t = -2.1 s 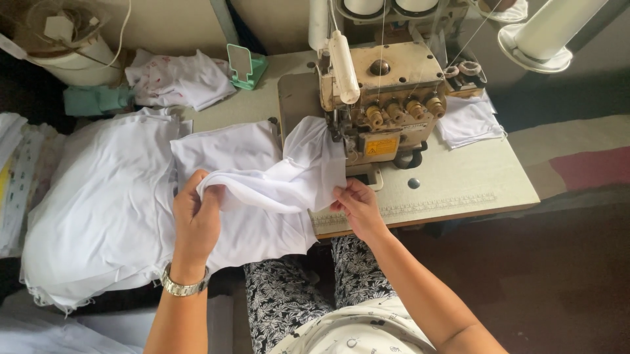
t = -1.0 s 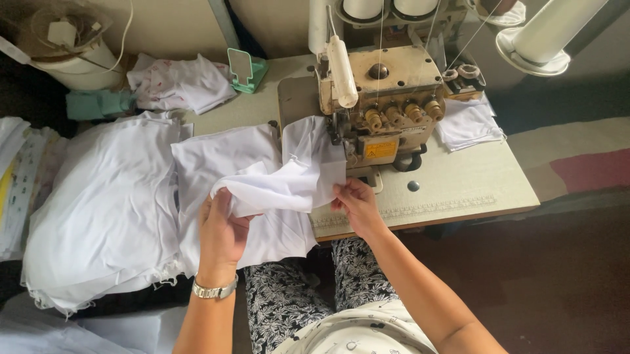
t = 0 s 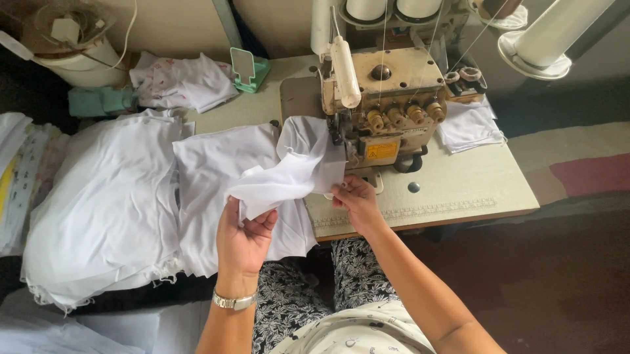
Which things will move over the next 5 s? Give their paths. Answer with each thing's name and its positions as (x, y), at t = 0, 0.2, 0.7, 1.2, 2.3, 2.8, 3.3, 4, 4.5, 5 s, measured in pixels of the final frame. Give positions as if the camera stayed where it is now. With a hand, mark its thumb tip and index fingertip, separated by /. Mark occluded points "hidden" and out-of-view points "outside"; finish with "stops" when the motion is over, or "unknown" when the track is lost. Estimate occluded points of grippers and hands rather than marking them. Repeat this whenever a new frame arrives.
white fabric piece: (293, 173) (293, 173) (292, 173) (293, 175) (292, 175) (292, 173) (291, 171) (285, 170) (270, 166) (261, 181)
left hand: (230, 197)/(242, 192) (233, 200)/(245, 192) (237, 206)/(249, 196) (228, 204)/(241, 193) (220, 207)/(233, 197) (220, 206)/(233, 197) (220, 205)/(231, 199) (220, 207)/(230, 204) (224, 209)/(229, 201) (231, 228)/(221, 204)
right hand: (333, 187)/(334, 184) (333, 187)/(337, 185) (338, 180)/(339, 180) (338, 192)/(339, 184) (342, 195)/(339, 194) (341, 190)/(339, 188) (342, 181)/(339, 179) (326, 183)/(323, 171) (310, 177)/(308, 149) (304, 173)/(300, 145)

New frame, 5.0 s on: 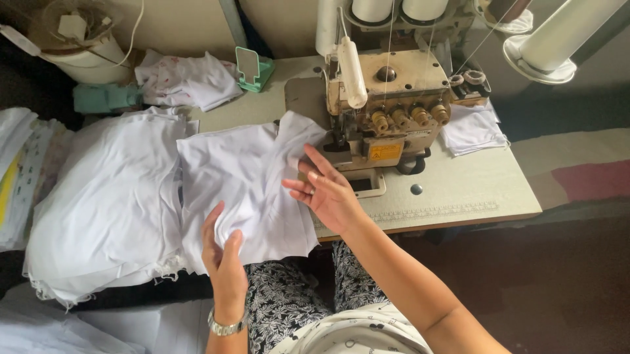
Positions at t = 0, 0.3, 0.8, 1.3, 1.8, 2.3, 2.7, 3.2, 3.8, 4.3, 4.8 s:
white fabric piece: (266, 182) (285, 209) (331, 234) (360, 207) (350, 235) (310, 253) (312, 229) (305, 255) (207, 252) hidden hidden
left hand: (235, 229)/(225, 205) (246, 268)/(255, 259) (331, 296)/(334, 296) (374, 278)/(370, 251) (353, 236)/(343, 242) (254, 252)/(235, 267) (244, 242)/(235, 246) (200, 319)/(198, 318) (98, 185)/(79, 172) (248, 219)/(240, 202) (180, 265)/(185, 259)
right hand: (309, 175)/(305, 146) (317, 191)/(314, 168) (337, 177)/(331, 163) (359, 150)/(357, 145) (352, 220)/(346, 216) (374, 242)/(373, 238) (403, 196)/(399, 189) (422, 206)/(417, 200) (257, 159)/(256, 149) (189, 202)/(172, 199) (143, 230)/(142, 229)

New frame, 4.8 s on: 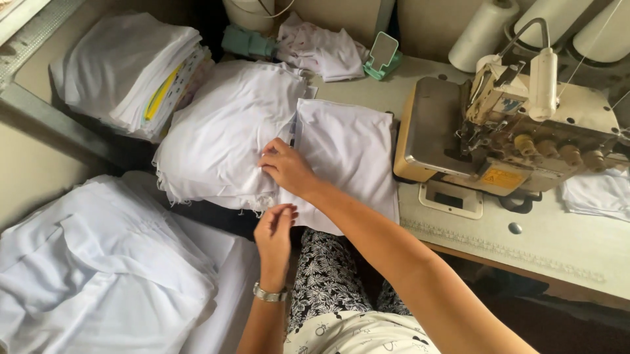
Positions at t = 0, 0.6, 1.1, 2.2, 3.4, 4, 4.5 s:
white fabric piece: (234, 138) (256, 134) (352, 174) (546, 233) (435, 189) (444, 181) (439, 170)
left hand: (288, 209)/(292, 205) (227, 165)/(232, 168) (412, 192)/(401, 187) (428, 187)/(405, 190) (448, 175)/(458, 171) (474, 178)/(465, 143) (469, 169)/(470, 133)
right hand: (262, 167)/(262, 166) (311, 178)/(301, 170) (401, 192)/(415, 165) outside (467, 197)/(495, 170) (483, 186)/(519, 164) (465, 190)/(503, 169)

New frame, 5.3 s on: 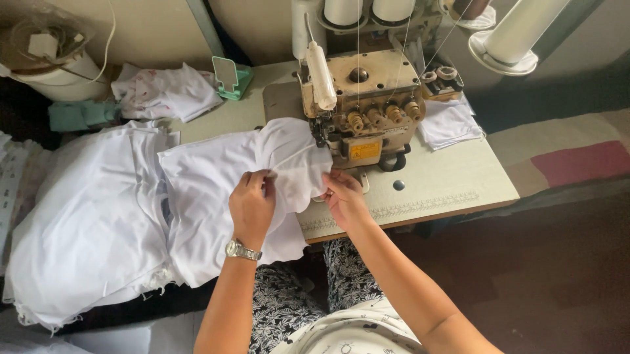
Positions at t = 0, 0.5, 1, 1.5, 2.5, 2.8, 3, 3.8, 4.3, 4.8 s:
white fabric piece: (293, 165) (285, 171) (249, 182) (252, 191) (247, 185) (249, 185) (249, 185) (253, 183) (250, 181) (245, 165)
left hand: (268, 178)/(267, 175) (259, 188)/(241, 179) (154, 203)/(164, 205) (180, 220)/(162, 232) (173, 208)/(171, 185) (169, 207)/(172, 192) (171, 198)/(172, 196) (170, 193)/(185, 188) (162, 167)/(171, 172) (156, 136)/(163, 136)
right hand: (321, 176)/(325, 175) (317, 176)/(323, 172) (318, 180)/(312, 174) (322, 188)/(325, 187) (320, 202)/(321, 203) (321, 203)/(322, 203) (321, 203)/(322, 203) (319, 195)/(320, 196) (315, 192)/(317, 196) (322, 199)/(324, 199)

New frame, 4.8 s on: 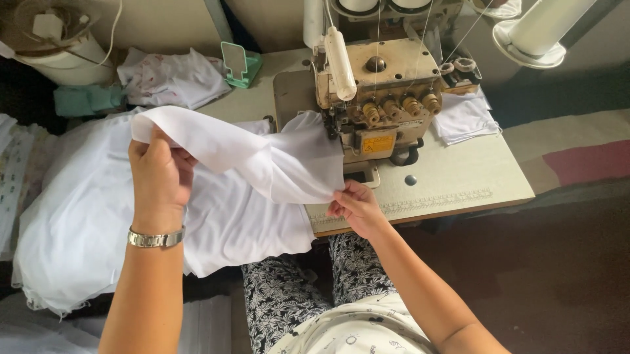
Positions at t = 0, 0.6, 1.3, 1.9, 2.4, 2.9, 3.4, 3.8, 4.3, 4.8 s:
white fabric piece: (258, 157) (257, 160) (256, 164) (262, 169) (268, 170) (269, 173) (272, 176) (275, 180) (276, 186) (275, 188)
left hand: (168, 126)/(175, 126) (166, 140)/(172, 137) (167, 145)/(175, 148) (176, 157)/(184, 162) (192, 172)/(196, 187) (201, 163)/(205, 180) (204, 162)/(219, 164) (206, 182)/(212, 188) (204, 197)/(210, 194) (198, 202)/(201, 195)
right hand: (335, 194)/(336, 194) (333, 195)/(335, 197) (334, 193)/(336, 194) (331, 188)/(336, 190) (330, 181)/(337, 187) (332, 181)/(335, 184) (329, 183)/(337, 185) (333, 184)/(336, 182) (337, 176)/(344, 167) (341, 181)/(354, 144)

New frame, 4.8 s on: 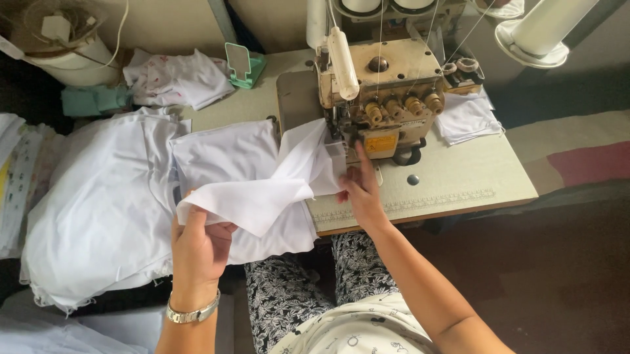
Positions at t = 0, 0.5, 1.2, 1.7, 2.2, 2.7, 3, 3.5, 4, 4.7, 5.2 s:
left hand: (201, 201)/(205, 194) (203, 205)/(205, 194) (194, 207)/(193, 200) (192, 204)/(192, 201) (216, 215)/(211, 192) (212, 192)/(208, 188) (208, 193)/(204, 191) (213, 194)/(212, 189) (219, 196)/(220, 193) stops
right hand: (343, 180)/(356, 144) (337, 180)/(339, 151) (346, 181)/(342, 183) (340, 187)/(337, 187) (338, 187)/(336, 187) (338, 183)/(338, 185) (337, 183)/(338, 184) (338, 183)/(339, 183) (337, 181)/(347, 162) (343, 173)/(367, 135) (340, 178)/(344, 159)

